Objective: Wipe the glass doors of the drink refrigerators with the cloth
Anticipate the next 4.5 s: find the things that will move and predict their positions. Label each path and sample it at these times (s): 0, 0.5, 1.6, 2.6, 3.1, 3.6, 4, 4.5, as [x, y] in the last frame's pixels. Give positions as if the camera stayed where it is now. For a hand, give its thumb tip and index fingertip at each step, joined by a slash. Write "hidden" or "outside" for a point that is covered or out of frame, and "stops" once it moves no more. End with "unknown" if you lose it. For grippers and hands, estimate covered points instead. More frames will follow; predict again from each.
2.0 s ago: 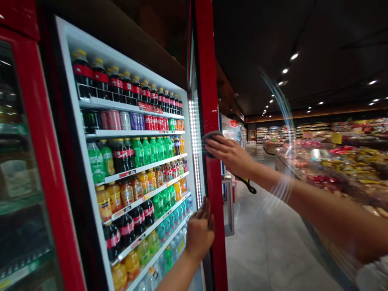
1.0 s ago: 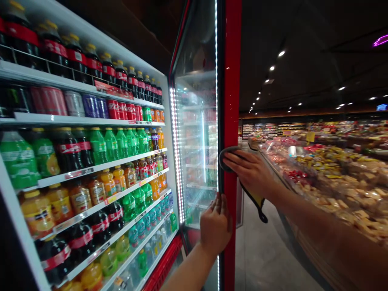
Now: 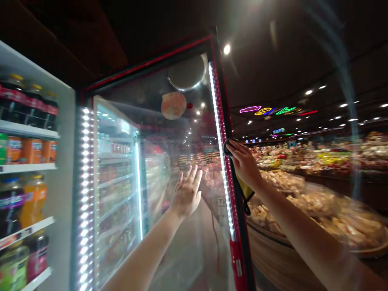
gray and yellow cloth: [235, 160] [226, 118] [215, 148] [205, 143] [206, 136] [210, 133] [203, 129] [198, 146]
red-framed glass fridge door: [161, 182] [149, 161] [145, 172] [151, 160] [153, 156] [153, 154] [152, 156] [149, 161]
left hand: [196, 191]/[203, 171] [200, 176]/[204, 161] [202, 168]/[191, 146] [187, 151]/[183, 138] [186, 147]/[183, 135] [185, 147]/[183, 135] [185, 148]/[182, 135] [175, 149]/[171, 137]
right hand: [231, 153]/[223, 141] [221, 100]/[220, 89] [201, 147]/[194, 139] [193, 137]/[192, 131] [196, 127]/[195, 121] [199, 121]/[199, 114] [192, 123]/[189, 113] [185, 143]/[181, 138]

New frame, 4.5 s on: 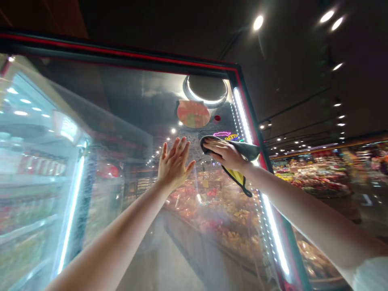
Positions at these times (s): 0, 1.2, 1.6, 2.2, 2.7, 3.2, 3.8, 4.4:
gray and yellow cloth: [232, 155] [206, 148] [197, 159] [194, 152] [169, 161] [143, 167] [163, 155] [156, 155]
red-framed glass fridge door: [142, 182] [121, 197] [125, 205] [142, 195] [127, 200] [121, 203] stops
left hand: [193, 160]/[192, 138] [153, 178]/[143, 151] [154, 179]/[144, 152] [121, 182]/[113, 155] [106, 198]/[105, 163] [91, 210]/[89, 171] unknown
right hand: [210, 151]/[202, 144] [184, 137]/[178, 128] [171, 156]/[163, 149] [171, 144]/[163, 138] [141, 154]/[131, 149] [112, 159]/[102, 155] [139, 143]/[134, 133] [129, 142]/[123, 134]

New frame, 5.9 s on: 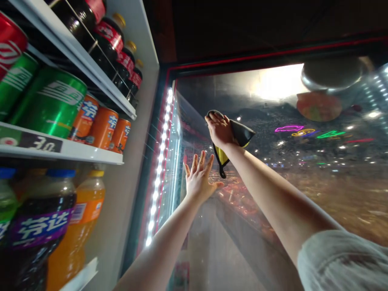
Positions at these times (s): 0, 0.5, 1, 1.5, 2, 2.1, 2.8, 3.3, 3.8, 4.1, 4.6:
gray and yellow cloth: [229, 136] [225, 143] [220, 142] [212, 143] [202, 140] [196, 139] [195, 161] [201, 161] [209, 164] [218, 149] [240, 154]
red-framed glass fridge door: [258, 178] [254, 179] [248, 179] [240, 181] [239, 179] [237, 178] [239, 179] [245, 182] [251, 181] [252, 179] [257, 181]
left hand: [221, 183]/[213, 155] [197, 198]/[187, 165] [197, 198]/[187, 166] [197, 196]/[186, 166] [198, 197]/[186, 167] [198, 198]/[185, 168] [198, 194]/[174, 171] [197, 197]/[176, 171] [177, 172]/[175, 156] [180, 161]/[179, 147] [200, 159]/[195, 144]
right hand: [208, 125]/[203, 119] [206, 131]/[202, 123] [198, 131]/[193, 123] [191, 138]/[183, 134] [182, 138]/[173, 134] [179, 133]/[171, 128] [173, 160]/[166, 160] [183, 160]/[175, 159] [190, 164]/[182, 161] [198, 142]/[191, 134] [220, 146]/[211, 137]

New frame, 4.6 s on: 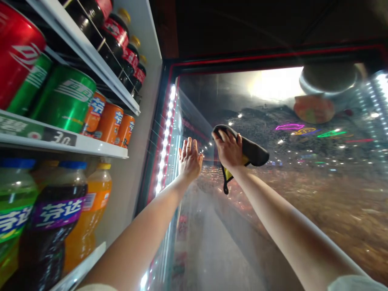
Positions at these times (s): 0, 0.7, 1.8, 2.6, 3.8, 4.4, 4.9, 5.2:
gray and yellow cloth: [239, 150] [237, 149] [299, 168] [311, 179] [332, 132] [353, 170] [342, 174] [374, 158]
red-framed glass fridge door: [255, 176] [260, 175] [250, 173] [246, 171] [260, 163] [263, 166] [265, 171] [262, 165]
left hand: [201, 155]/[196, 140] [212, 153]/[207, 138] [235, 160]/[233, 142] [242, 168]/[241, 148] [273, 166]/[284, 147] [293, 171]/[303, 151] [300, 178]/[308, 158] [300, 179]/[312, 159]
right hand: [220, 143]/[212, 133] [223, 143]/[213, 136] [274, 156]/[268, 140] [283, 167]/[274, 152] [313, 119]/[306, 105] [323, 158]/[310, 145] [311, 165]/[298, 153] [349, 142]/[340, 129]

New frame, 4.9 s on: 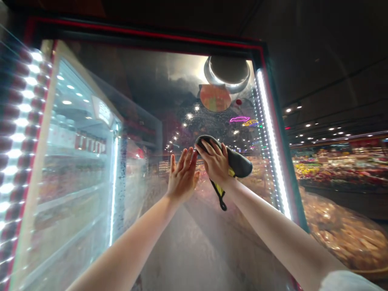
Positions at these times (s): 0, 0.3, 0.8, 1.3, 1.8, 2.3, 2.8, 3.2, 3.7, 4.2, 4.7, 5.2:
gray and yellow cloth: [224, 162] [246, 146] [246, 141] [249, 143] [260, 136] [273, 184] [270, 179] [269, 175] [266, 174] [260, 178] [249, 155] [245, 163]
red-framed glass fridge door: [158, 170] [151, 164] [158, 155] [172, 156] [190, 150] [201, 156] [194, 158] [189, 165] [188, 172] [185, 179] [187, 177] [195, 180]
left hand: [197, 171]/[197, 152] [195, 172]/[195, 152] [207, 169]/[212, 153] [218, 169]/[224, 152] [232, 163]/[241, 147] [243, 168]/[249, 151] [240, 175]/[244, 156] [239, 178]/[242, 159] [235, 183]/[236, 162] [220, 191]/[220, 167] [215, 189]/[216, 165] [209, 193]/[208, 168]
right hand: [205, 158]/[195, 147] [232, 135]/[229, 123] [232, 130]/[226, 117] [232, 135]/[225, 123] [252, 121]/[252, 107] [267, 166]/[260, 150] [263, 163]/[256, 148] [260, 162]/[254, 148] [247, 165]/[242, 152] [243, 169]/[234, 158] [234, 144]/[228, 133] [230, 151]/[221, 142]

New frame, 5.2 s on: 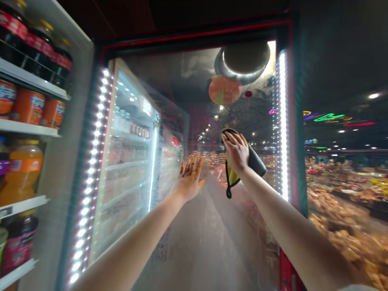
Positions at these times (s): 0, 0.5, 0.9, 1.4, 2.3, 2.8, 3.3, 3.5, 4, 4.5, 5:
gray and yellow cloth: [241, 158] [245, 161] [230, 182] [206, 184] [198, 168] [191, 173] [187, 182] [178, 171] [174, 173] [169, 172] [167, 169]
red-framed glass fridge door: [191, 166] [193, 169] [191, 169] [186, 166] [184, 165] [185, 170] [182, 177] [183, 176] [179, 176] [177, 174] [175, 172]
left hand: [202, 178]/[203, 157] [188, 178]/[187, 156] [180, 182]/[180, 158] [174, 182]/[173, 158] [157, 183]/[155, 160] [148, 186]/[149, 162] [144, 190]/[147, 166] [144, 190]/[146, 166] [137, 190]/[139, 166] [130, 190]/[130, 165] [130, 190]/[128, 165]
right hand: [227, 144]/[220, 135] [227, 151]/[219, 141] [208, 178]/[197, 173] [188, 182]/[177, 176] [184, 160]/[176, 149] [174, 166]/[167, 156] [172, 175]/[163, 168] [163, 163]/[158, 152] [161, 165]/[155, 154] [156, 163]/[152, 152] [153, 160]/[149, 151]

